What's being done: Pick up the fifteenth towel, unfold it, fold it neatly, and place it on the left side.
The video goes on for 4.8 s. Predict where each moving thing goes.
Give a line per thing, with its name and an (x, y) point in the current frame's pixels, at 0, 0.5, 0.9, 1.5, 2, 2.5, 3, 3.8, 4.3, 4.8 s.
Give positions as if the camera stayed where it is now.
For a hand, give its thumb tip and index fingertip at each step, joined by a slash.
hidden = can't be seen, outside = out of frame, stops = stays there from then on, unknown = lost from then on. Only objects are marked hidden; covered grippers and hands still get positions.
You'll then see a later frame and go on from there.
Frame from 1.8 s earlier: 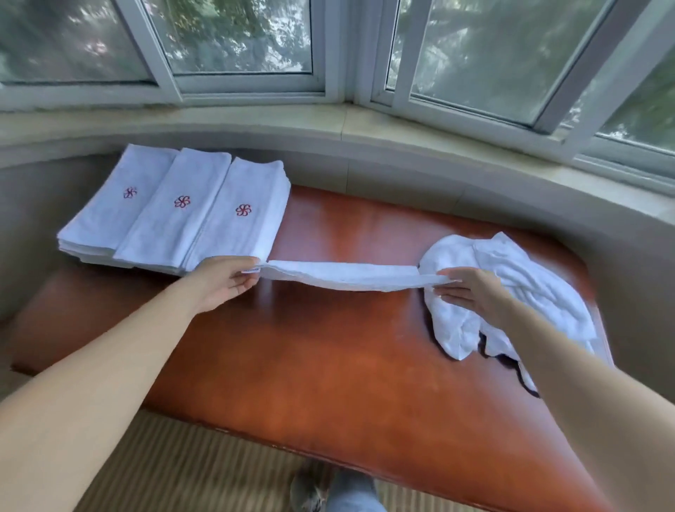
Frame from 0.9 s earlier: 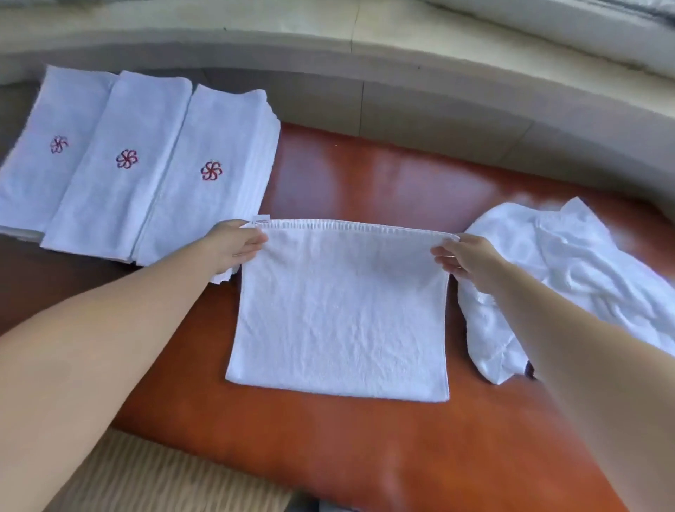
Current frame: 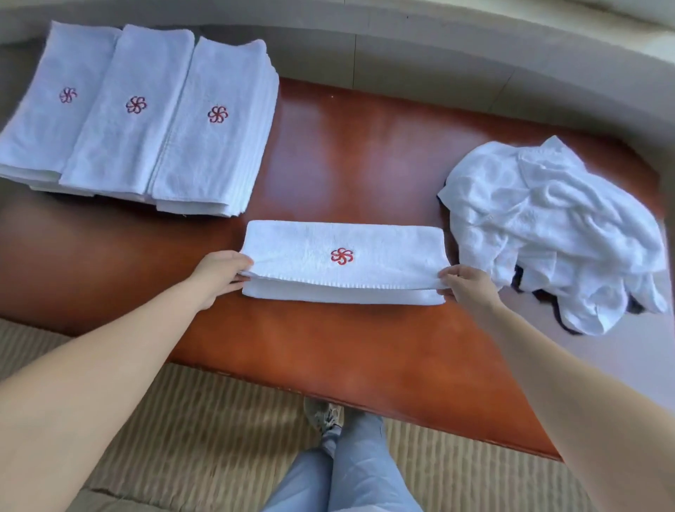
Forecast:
white towel with red flower emblem: (344, 261) (341, 266) (342, 261) (343, 259) (356, 238) (392, 240) (323, 205) outside outside outside
left hand: (252, 265)/(253, 264) (246, 291)/(255, 288) (332, 250)/(332, 225) (299, 252)/(290, 227) (417, 247)/(419, 226) (431, 228)/(439, 230) (313, 140)/(323, 138) outside outside outside
right hand: (448, 283)/(439, 280) (443, 302)/(431, 298) (343, 254)/(344, 232) (418, 265)/(433, 241) (440, 280)/(436, 262) (435, 275)/(448, 275) (394, 179)/(396, 180) outside outside outside

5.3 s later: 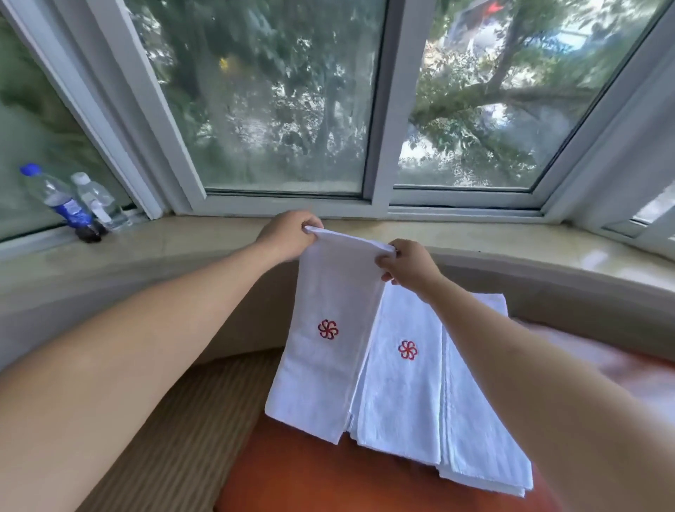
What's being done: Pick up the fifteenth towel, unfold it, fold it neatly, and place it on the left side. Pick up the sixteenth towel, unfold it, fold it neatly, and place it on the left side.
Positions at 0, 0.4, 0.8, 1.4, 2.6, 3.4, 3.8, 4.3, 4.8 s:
white towel with red flower emblem: (329, 329) (332, 330) (331, 338) (331, 332) (332, 335) (466, 414) stops
left hand: (314, 235)/(321, 235) (324, 247)/(332, 242) (319, 290)/(315, 283) (295, 375)/(293, 379) (326, 393)/(336, 366) outside outside outside outside
right hand: (383, 261)/(382, 264) (377, 263)/(382, 265) (375, 289)/(385, 268) (353, 375)/(368, 361) (343, 402)/(363, 372) outside outside outside outside

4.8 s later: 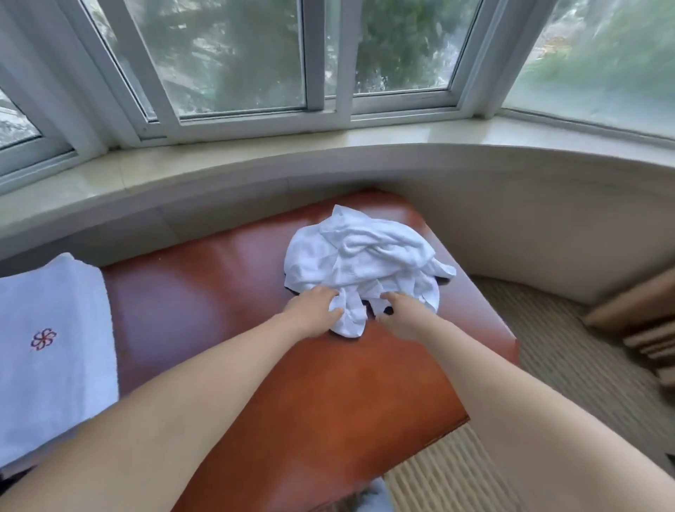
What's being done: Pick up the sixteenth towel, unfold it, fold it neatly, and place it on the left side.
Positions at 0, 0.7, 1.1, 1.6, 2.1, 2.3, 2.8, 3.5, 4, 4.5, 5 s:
white towel with red flower emblem: (371, 255) (372, 249) (373, 249) (332, 264) (249, 394) (249, 395) (250, 393) (188, 385) (192, 397) (194, 402) (182, 390)
left hand: (340, 307)/(337, 292) (353, 268)/(344, 260) (357, 260)/(355, 260) (289, 265)/(293, 262) (186, 496)/(184, 511) (190, 468)/(186, 492) (205, 431)/(203, 440) (135, 435)/(137, 434) (147, 461)/(148, 461) (148, 456)/(151, 458) (103, 448)/(105, 444)
right hand: (379, 315)/(382, 296) (409, 267)/(393, 262) (412, 258)/(404, 252) (366, 240)/(360, 247) (277, 429)/(269, 424) (300, 414)/(305, 414) (266, 380)/(281, 388) (220, 307)/(214, 301) (218, 356)/(221, 338) (198, 357)/(202, 343) (206, 306)/(209, 303)

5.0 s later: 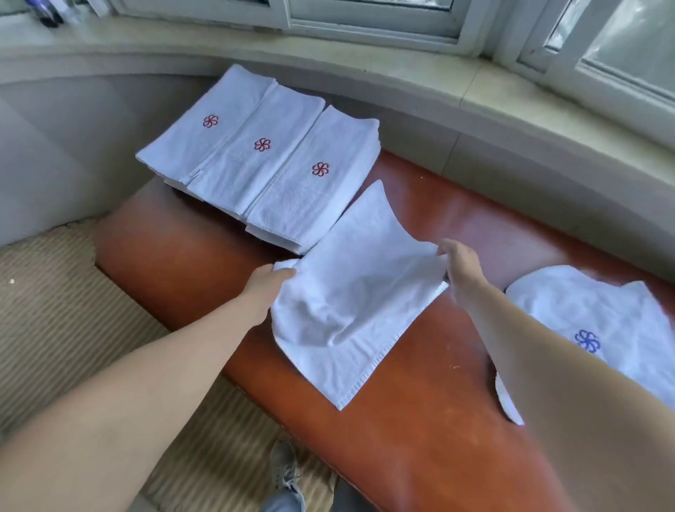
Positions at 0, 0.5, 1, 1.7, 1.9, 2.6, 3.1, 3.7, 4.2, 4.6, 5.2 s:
white towel with red flower emblem: (356, 290) (414, 291) (377, 312) (426, 290) (437, 286) (423, 332) (394, 383) (413, 294) (410, 294) (428, 268) (416, 281)
left hand: (295, 275)/(296, 271) (304, 180)/(303, 183) (319, 185)/(313, 185) (325, 158)/(318, 148) (329, 165)/(332, 159) (315, 216)/(313, 215) (306, 232)/(303, 230) (332, 312)/(324, 289) (315, 317)/(306, 314) (347, 199)/(351, 197) (328, 275)/(328, 273)
right hand: (438, 256)/(443, 256) (505, 310)/(491, 322) (508, 327)/(514, 341) (643, 303)/(640, 284) (673, 314)/(663, 290) outside (653, 371)/(648, 373) (488, 383)/(487, 374) (469, 401)/(470, 401) (563, 281)/(567, 281) (501, 352)/(498, 353)

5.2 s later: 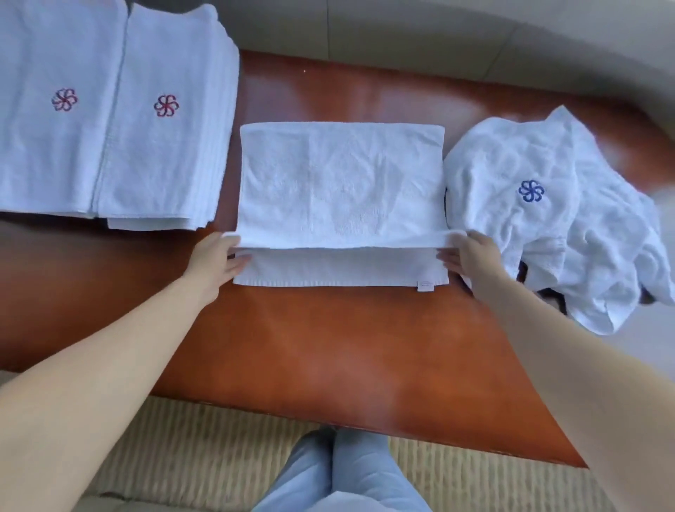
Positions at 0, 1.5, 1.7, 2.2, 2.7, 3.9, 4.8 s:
white towel with red flower emblem: (342, 203) (342, 205) (343, 205) (341, 201) (334, 303) (340, 297) (342, 257)
left hand: (239, 240)/(240, 236) (249, 263)/(245, 265) (244, 272)/(232, 262) (197, 199)/(197, 196) (42, 176)/(27, 179) (209, 352)/(224, 335) (236, 226)/(239, 227)
right hand: (453, 240)/(451, 243) (436, 277)/(440, 274) (441, 276)/(442, 273) (504, 209)/(494, 200) (658, 136)/(622, 124) (469, 338)/(461, 334) (444, 222)/(431, 226)

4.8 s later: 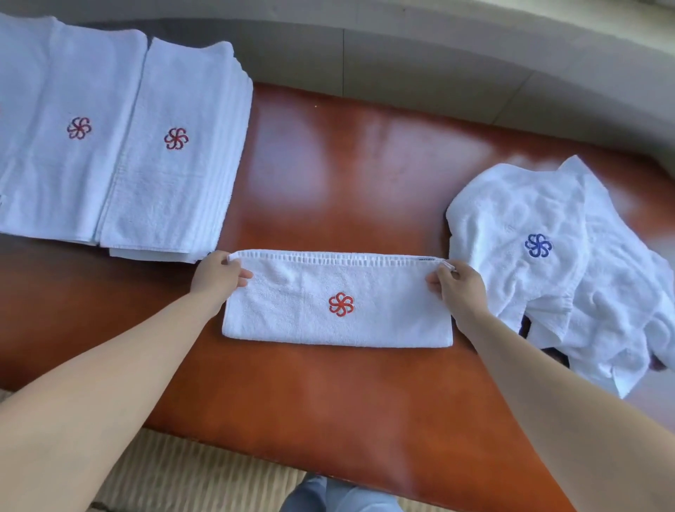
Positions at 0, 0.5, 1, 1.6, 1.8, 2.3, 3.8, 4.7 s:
white towel with red flower emblem: (340, 300) (338, 297) (338, 297) (323, 320) (323, 317) (355, 332) outside outside
left hand: (235, 261)/(238, 262) (319, 292)/(320, 263) (284, 297)/(278, 266) (299, 329)/(297, 297) (366, 311)/(368, 279) (416, 279)/(421, 275) outside outside
right hand: (445, 272)/(432, 274) (360, 294)/(364, 263) (399, 297)/(413, 269) (417, 340)/(437, 308) (436, 349)/(455, 336) (429, 345)/(436, 346) outside outside

